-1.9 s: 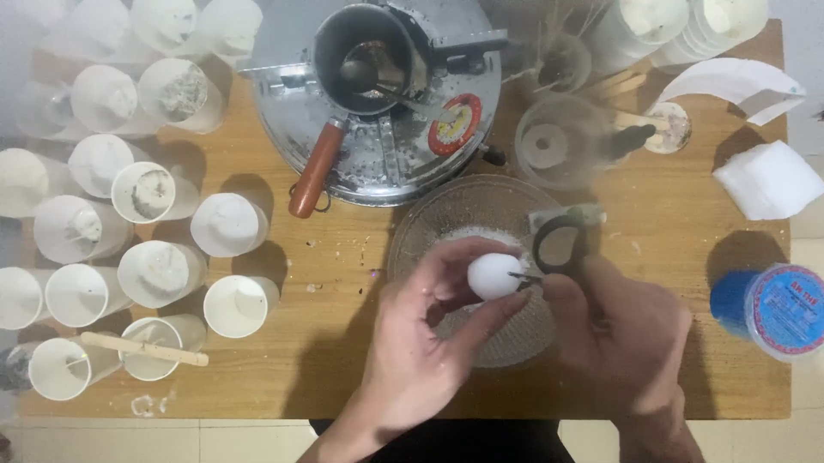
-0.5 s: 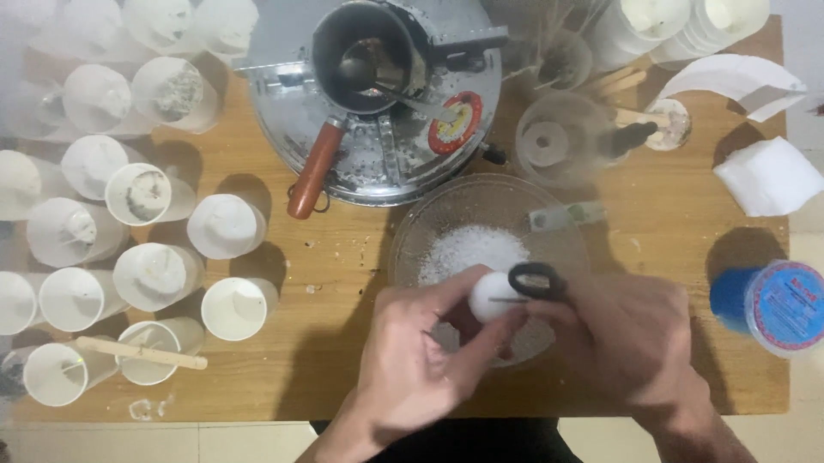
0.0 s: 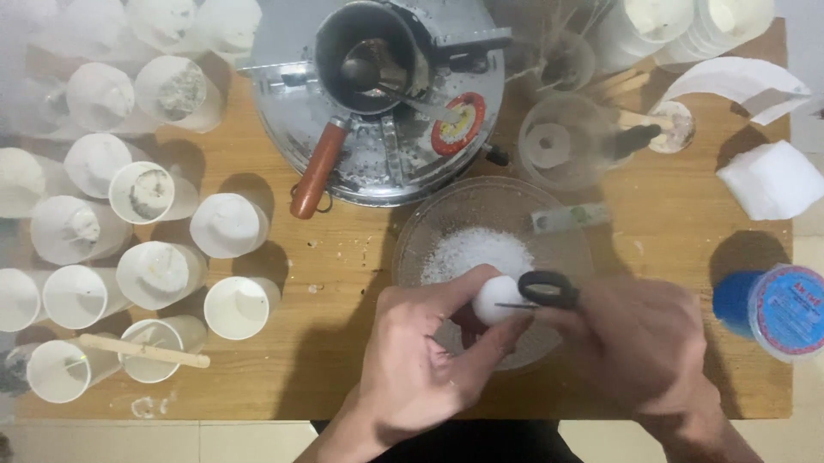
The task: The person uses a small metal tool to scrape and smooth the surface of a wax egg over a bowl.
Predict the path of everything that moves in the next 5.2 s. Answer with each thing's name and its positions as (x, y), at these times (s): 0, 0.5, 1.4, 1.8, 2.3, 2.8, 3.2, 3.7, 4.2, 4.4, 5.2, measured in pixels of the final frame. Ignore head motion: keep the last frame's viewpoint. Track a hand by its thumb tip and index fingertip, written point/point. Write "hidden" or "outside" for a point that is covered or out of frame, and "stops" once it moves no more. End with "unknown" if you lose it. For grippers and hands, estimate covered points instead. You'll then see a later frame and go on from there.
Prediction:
white wax egg: (500, 301) (501, 300) (497, 294) (492, 287) (416, 294) (414, 306) (432, 315) (438, 307) (439, 305) (445, 306) (460, 314)
small black-handled scissors: (545, 296) (556, 283) (533, 291) (535, 259) (466, 281) (454, 267) (460, 295) (474, 261) (470, 268) (473, 302) (483, 307)
left hand: (524, 319)/(505, 326) (525, 318)/(510, 317) (517, 311)/(503, 331) (520, 306)/(510, 320) (444, 308)/(452, 287) (448, 335)/(452, 290) (466, 336)/(471, 287) (472, 334)/(481, 317) (474, 330)/(483, 317) (474, 336)/(482, 296) (475, 323)/(483, 305)
right hand: (550, 318)/(594, 339) (567, 297)/(623, 348) (543, 308)/(556, 300) (542, 282)/(572, 294) (477, 305)/(500, 296) (467, 292)/(511, 298) (481, 324)/(515, 319) (487, 281)/(543, 289) (488, 302)/(535, 301) (482, 343)/(508, 323) (492, 330)/(527, 327)

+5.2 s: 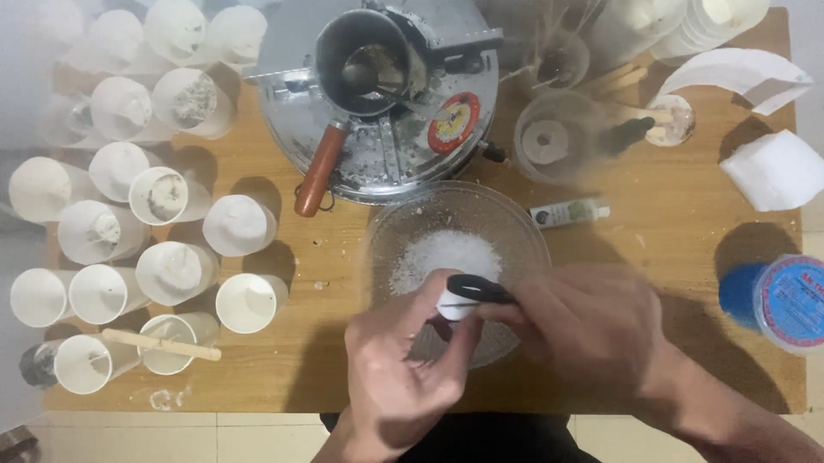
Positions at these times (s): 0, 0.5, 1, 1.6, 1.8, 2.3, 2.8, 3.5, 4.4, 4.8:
small black-handled scissors: (478, 295) (489, 276) (488, 274) (484, 280) (476, 304) (496, 264) (479, 291) (504, 276) (519, 268) (497, 291)
left hand: (470, 310)/(477, 292) (469, 299)/(464, 296) (466, 299)/(463, 290) (460, 294)/(464, 289) (474, 310)/(469, 305) (468, 315)/(466, 298) (457, 298)/(466, 286) (483, 337)/(484, 276) (489, 311)/(473, 270) (478, 308)/(450, 270)
right hand: (486, 316)/(522, 314) (513, 298)/(524, 301) (496, 293)/(538, 306) (501, 296)/(527, 309) (488, 320)/(531, 329) (509, 289)/(527, 298) (495, 322)/(525, 327) (508, 289)/(513, 316) (529, 289)/(556, 301) (510, 315)/(530, 317)

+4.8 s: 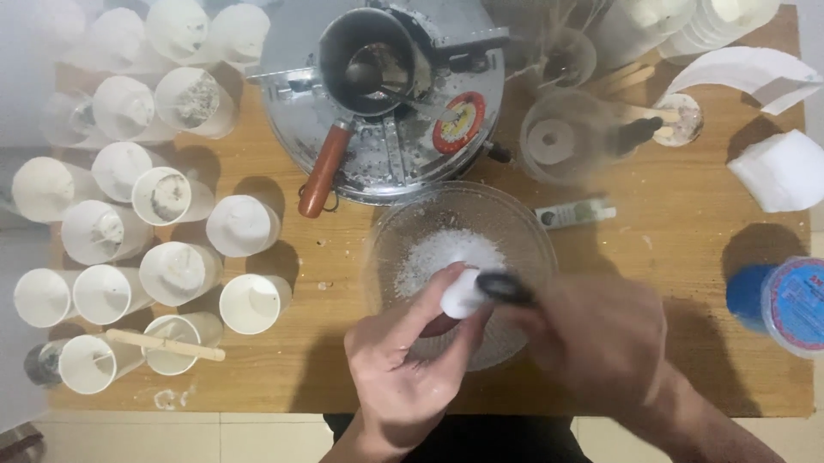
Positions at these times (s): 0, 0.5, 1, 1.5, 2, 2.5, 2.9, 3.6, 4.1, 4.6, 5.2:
white wax egg: (463, 293) (461, 286) (465, 291) (473, 295) (464, 298) (466, 296) (469, 291) (468, 289) (478, 285) (450, 270) (488, 303)
small black-handled scissors: (503, 293) (498, 277) (494, 302) (505, 290) (498, 291) (507, 288) (494, 300) (513, 265) (521, 283) (566, 255) (530, 269)
left hand: (484, 309)/(456, 271) (475, 299)/(452, 265) (478, 302)/(458, 271) (488, 313)/(464, 269) (481, 307)/(452, 273) (480, 307)/(456, 274) (476, 303)/(463, 269) (476, 298)/(458, 271) (512, 331)/(485, 257) (442, 275)/(463, 239) (469, 264)/(499, 281)
right hand: (516, 318)/(536, 319) (506, 303)/(514, 286) (503, 322)/(535, 326) (514, 312)/(546, 326) (513, 317)/(524, 313) (522, 314)/(536, 314) (504, 321)/(539, 331) (531, 293)/(550, 308) (529, 303)/(560, 323) (580, 276)/(622, 326) (537, 284)/(568, 319)

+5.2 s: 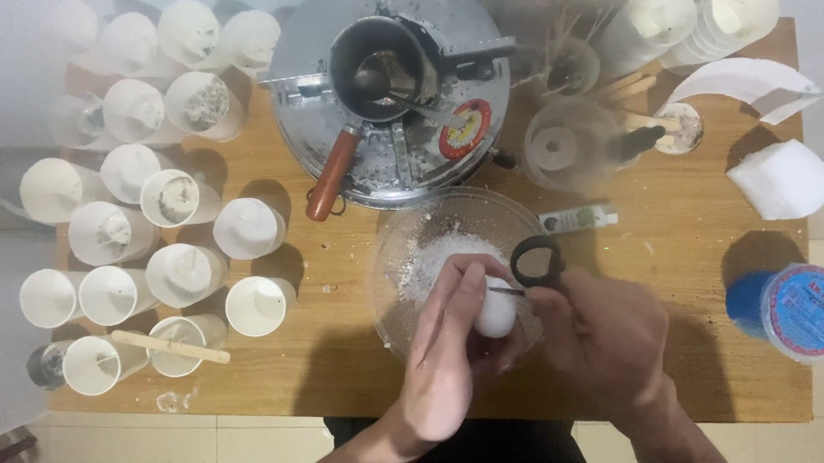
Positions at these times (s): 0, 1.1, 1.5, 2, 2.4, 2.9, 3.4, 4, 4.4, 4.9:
white wax egg: (494, 307) (480, 314) (482, 304) (478, 294) (472, 287) (475, 291) (484, 295) (484, 289) (480, 291) (466, 285)
small black-handled scissors: (534, 274) (522, 289) (524, 303) (517, 291) (509, 279) (518, 284) (541, 279) (536, 277) (529, 271) (505, 272)
left hand: (476, 268)/(505, 286) (461, 279)/(494, 310) (460, 264)/(492, 305) (453, 254)/(487, 295) (450, 247)/(479, 281) (444, 243)/(484, 287) (454, 245)/(492, 292) (454, 242)/(497, 290) (446, 242)/(498, 290) (441, 250)/(477, 277)
right hand: (542, 290)/(572, 324) (526, 312)/(561, 333) (524, 322)/(543, 334) (521, 316)/(536, 319) (514, 306)/(541, 332) (523, 305)/(546, 336) (543, 295)/(570, 332) (541, 292)/(568, 328) (526, 317)/(548, 331) (509, 297)/(547, 325)

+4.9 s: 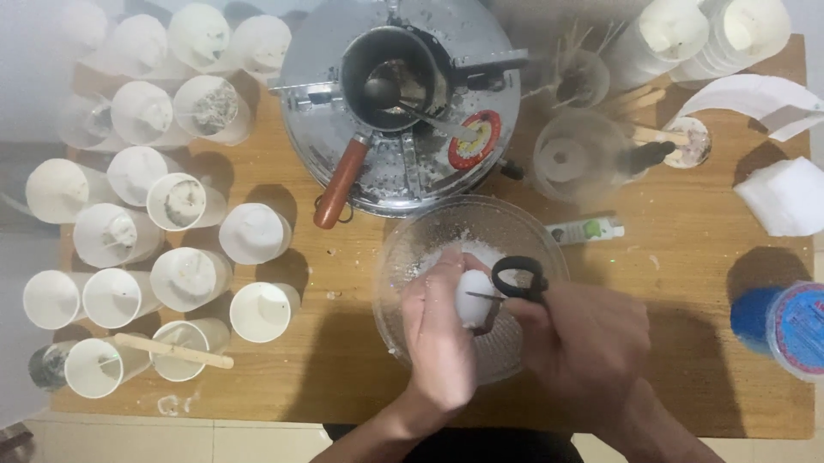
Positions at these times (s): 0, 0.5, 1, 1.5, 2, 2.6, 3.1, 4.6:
white wax egg: (474, 297) (467, 312) (467, 279) (484, 294) (482, 306) (477, 308) (476, 310) (490, 294)
small black-handled scissors: (515, 287) (543, 269) (558, 286) (524, 299) (539, 274) (528, 292) (541, 282) (559, 248)
left hand: (449, 261)/(485, 290) (455, 269)/(490, 322) (463, 240)/(491, 269) (460, 231)/(500, 283) (457, 246)/(503, 303) (446, 250)/(496, 305) (449, 250)/(491, 306) (442, 235)/(508, 302)
right hand: (519, 312)/(556, 341) (544, 285)/(580, 341) (573, 295)/(600, 358) (529, 320)/(561, 346) (539, 295)/(567, 323) (529, 318)/(565, 343) (547, 309)/(580, 337) (610, 256)/(606, 256)

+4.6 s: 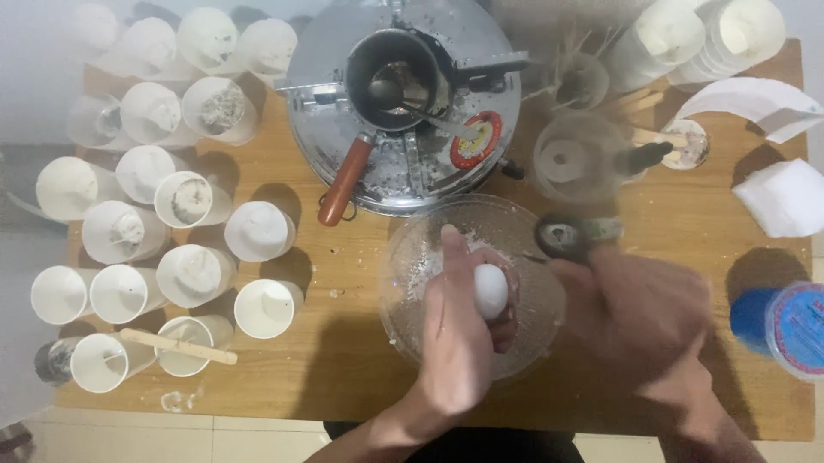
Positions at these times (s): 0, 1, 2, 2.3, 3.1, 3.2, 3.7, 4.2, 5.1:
white wax egg: (489, 291) (470, 277) (476, 274) (477, 271) (485, 277) (488, 278) (475, 273) (486, 283) (470, 281)
small black-handled scissors: (558, 247) (552, 271) (502, 286) (506, 286) (520, 279) (525, 276) (511, 289) (527, 276) (506, 298)
left hand: (443, 232)/(508, 298) (463, 255)/(493, 273) (460, 248)/(493, 269) (457, 243)/(489, 258) (469, 249)/(500, 260) (472, 249)/(503, 258) (452, 247)/(494, 258) (459, 251)/(502, 264) (455, 259)/(489, 265)
right hand: (608, 254)/(604, 254) (573, 285)/(608, 341) (505, 307)/(522, 334) (506, 308)/(516, 329) (521, 302)/(527, 313) (528, 295)/(532, 322) (513, 307)/(527, 343) (530, 295)/(531, 310) (506, 320)/(520, 350)

